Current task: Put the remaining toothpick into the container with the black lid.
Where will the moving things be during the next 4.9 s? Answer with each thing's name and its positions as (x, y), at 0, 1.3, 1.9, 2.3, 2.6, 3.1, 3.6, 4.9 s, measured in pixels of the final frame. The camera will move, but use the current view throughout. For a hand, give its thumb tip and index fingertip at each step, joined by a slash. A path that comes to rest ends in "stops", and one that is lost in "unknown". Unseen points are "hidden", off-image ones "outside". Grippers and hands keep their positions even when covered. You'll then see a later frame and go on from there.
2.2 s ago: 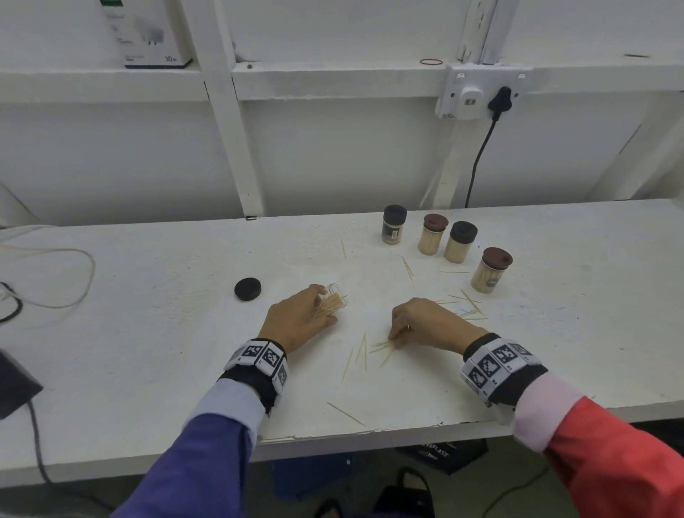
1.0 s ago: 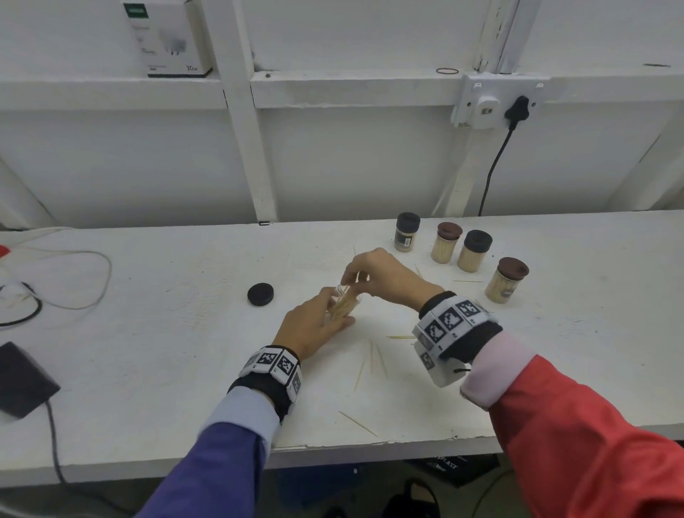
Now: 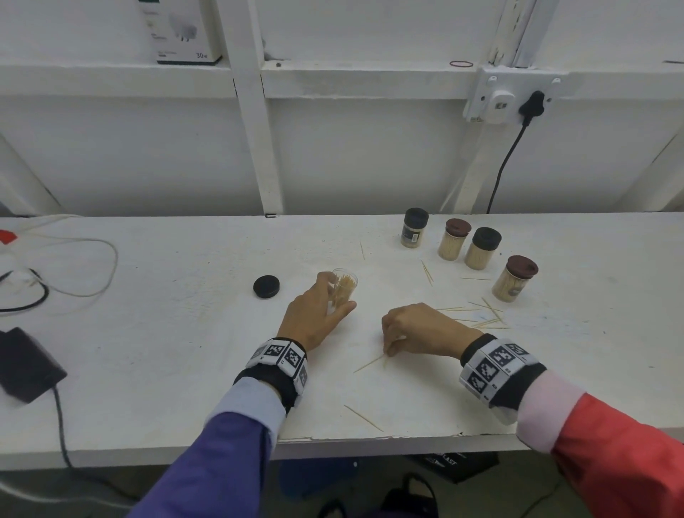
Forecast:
clear toothpick container: (342, 288) (342, 291) (343, 292) (350, 295) (336, 285) (338, 288) (340, 290) (382, 284)
pinch of toothpicks: (371, 362) (354, 361) (365, 289) hidden hidden hidden hidden hidden
single toothpick: (363, 418) (363, 418) (363, 418) (363, 418) (363, 418) (350, 383) hidden hidden
left hand: (353, 302)/(335, 282) (353, 305)/(336, 284) (352, 308)/(338, 287) (358, 309)/(342, 287) (348, 298)/(326, 279) (349, 300)/(329, 279) (351, 305)/(332, 283) (391, 297)/(376, 275)
right hand: (391, 350)/(386, 352) (368, 351)/(366, 356) (376, 289)/(367, 283) (363, 275)/(355, 269) (350, 396)/(361, 384) (349, 397)/(351, 391) (361, 407)/(362, 400) (479, 286)/(470, 283)

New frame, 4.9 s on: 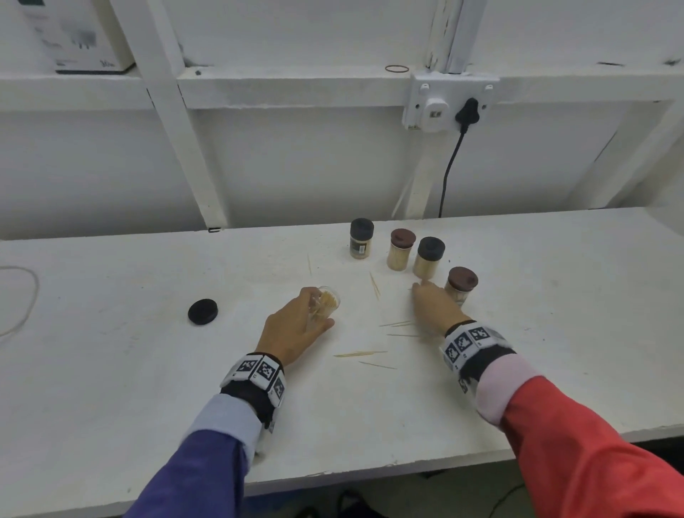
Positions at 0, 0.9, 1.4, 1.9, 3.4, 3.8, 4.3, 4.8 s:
clear toothpick container: (323, 304) (321, 303) (324, 306) (327, 307) (339, 302) (320, 301) (307, 298) (309, 300)
small bunch of toothpicks: hidden (412, 328) (404, 327) (370, 320) (348, 299) hidden hidden hidden
left hand: (331, 318)/(317, 295) (330, 319)/(313, 296) (333, 322)/(317, 298) (332, 322)/(322, 297) (337, 326)/(326, 283) (323, 310)/(313, 285) (309, 306)/(296, 284) (312, 309)/(300, 285)
right hand: (425, 298)/(417, 294) (430, 333)/(420, 328) (415, 323)/(415, 327) (377, 313)/(379, 315) (351, 316)/(348, 293) (328, 298)/(327, 282) (319, 275)/(321, 278) (341, 288)/(342, 295)

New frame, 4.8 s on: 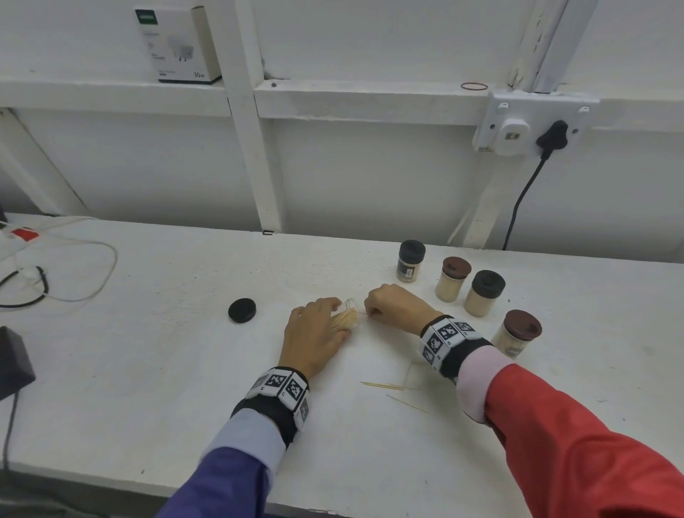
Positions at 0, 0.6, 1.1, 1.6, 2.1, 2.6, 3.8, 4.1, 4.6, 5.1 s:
clear toothpick container: (344, 317) (346, 317) (348, 319) (348, 321) (349, 322) (361, 327) (361, 325) (361, 324) (363, 327) (363, 330)
pair of toothpicks: hidden hidden (408, 315) (409, 323) (418, 323) (369, 318) hidden hidden hidden hidden
left hand: (345, 327)/(337, 300) (347, 328)/(337, 301) (347, 330)/(339, 302) (348, 331)/(340, 304) (348, 332)/(341, 305) (360, 339)/(353, 310) (362, 339)/(354, 315) (363, 340)/(354, 316) (364, 345)/(355, 317) (365, 347)/(356, 320)
right hand: (381, 310)/(380, 317) (376, 316)/(370, 320) (432, 313)/(411, 315) (430, 315)/(424, 315) (437, 316)/(436, 320) (387, 305)/(381, 310) (415, 365)/(407, 335) (441, 379)/(431, 363) (436, 365)/(436, 364) (435, 361)/(433, 362)

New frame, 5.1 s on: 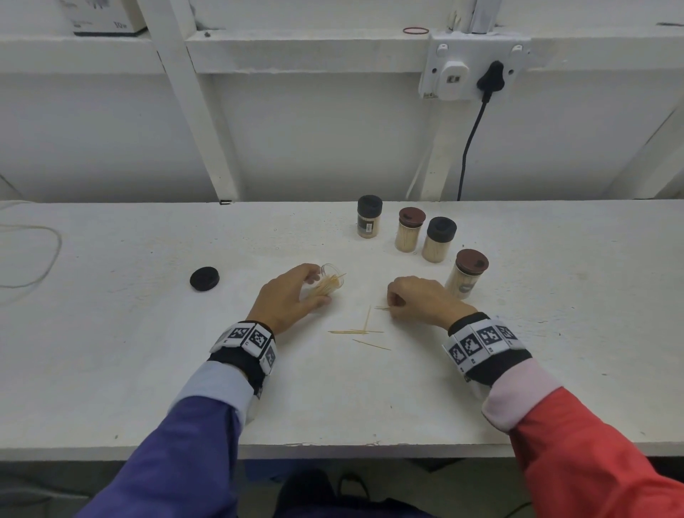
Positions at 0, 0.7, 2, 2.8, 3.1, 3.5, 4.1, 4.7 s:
clear toothpick container: (326, 283) (328, 283) (329, 277) (327, 278) (327, 278) (328, 279) (336, 292) (339, 296)
pinch of toothpicks: (353, 331) (353, 331) (353, 331) (353, 331) (347, 334) (348, 327) (346, 291) (348, 291)
left hand: (328, 298)/(319, 275) (328, 299)/(320, 275) (338, 290)/(327, 268) (335, 294)/(322, 271) (335, 294)/(322, 271) (334, 295)/(321, 272) (339, 308)/(336, 280) (344, 310)/(339, 283)
right hand: (396, 305)/(394, 306) (397, 308)/(396, 310) (426, 304)/(425, 301) (370, 325)/(355, 322) (366, 324)/(362, 328) (377, 313)/(366, 313) (375, 288)/(362, 285) (373, 277)/(347, 268)

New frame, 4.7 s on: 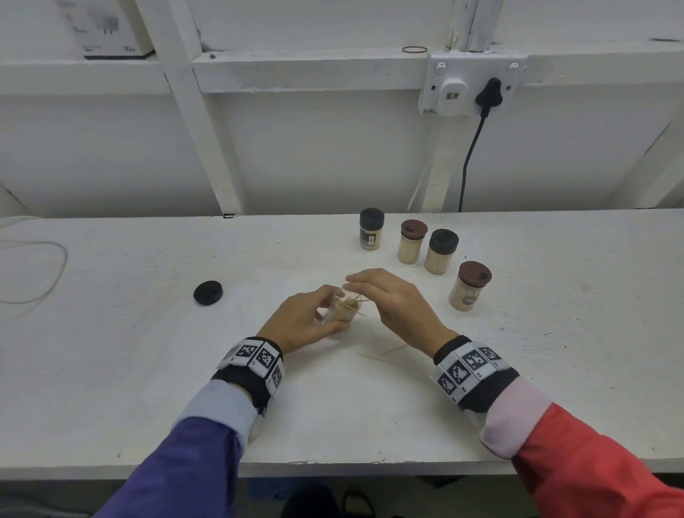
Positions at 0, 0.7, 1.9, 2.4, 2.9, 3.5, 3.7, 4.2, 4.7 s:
clear toothpick container: (342, 310) (320, 291) (320, 295) stops
round black lid: (208, 293) (208, 293) (208, 293) (208, 293) (208, 293) (220, 293) (249, 293) (315, 275) (317, 278)
left hand: (347, 324)/(342, 296) (333, 297)/(315, 266) (304, 279)/(309, 273) (316, 279)/(321, 276) (285, 278)/(300, 267) (220, 301)/(221, 281) (258, 300)/(252, 282) (326, 286)/(326, 268) (326, 293)/(327, 269)
right hand: (376, 291)/(350, 282) (370, 363)/(373, 342) (325, 270)/(317, 268) (390, 330)/(385, 329) (340, 267)/(331, 254) (312, 293)/(315, 252) (317, 311)/(319, 285) (319, 309)/(321, 299) (318, 308)/(320, 299)

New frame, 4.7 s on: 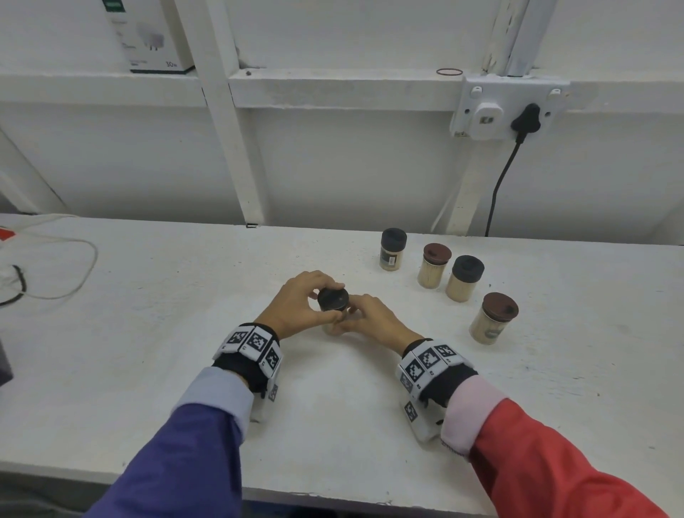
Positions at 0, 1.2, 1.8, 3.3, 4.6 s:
clear toothpick container: (335, 318) (333, 314) (248, 252) stops
round black lid: (333, 299) (331, 297) (244, 234) (244, 239) (241, 240)
brown-lidded toothpick container: (434, 265) (426, 268) (322, 247) (293, 252) (293, 252)
brown-lidded toothpick container with label: (494, 318) (494, 318) (494, 318) (478, 313) (348, 248)
left hand: (342, 314)/(344, 289) (336, 315)/(343, 288) (255, 252)/(254, 228) (254, 254)/(254, 232) (330, 245)/(334, 215)
right hand: (333, 328)/(335, 318) (419, 256)/(425, 233) (325, 256)/(327, 232) (479, 301)/(482, 279) (347, 235)/(349, 205)

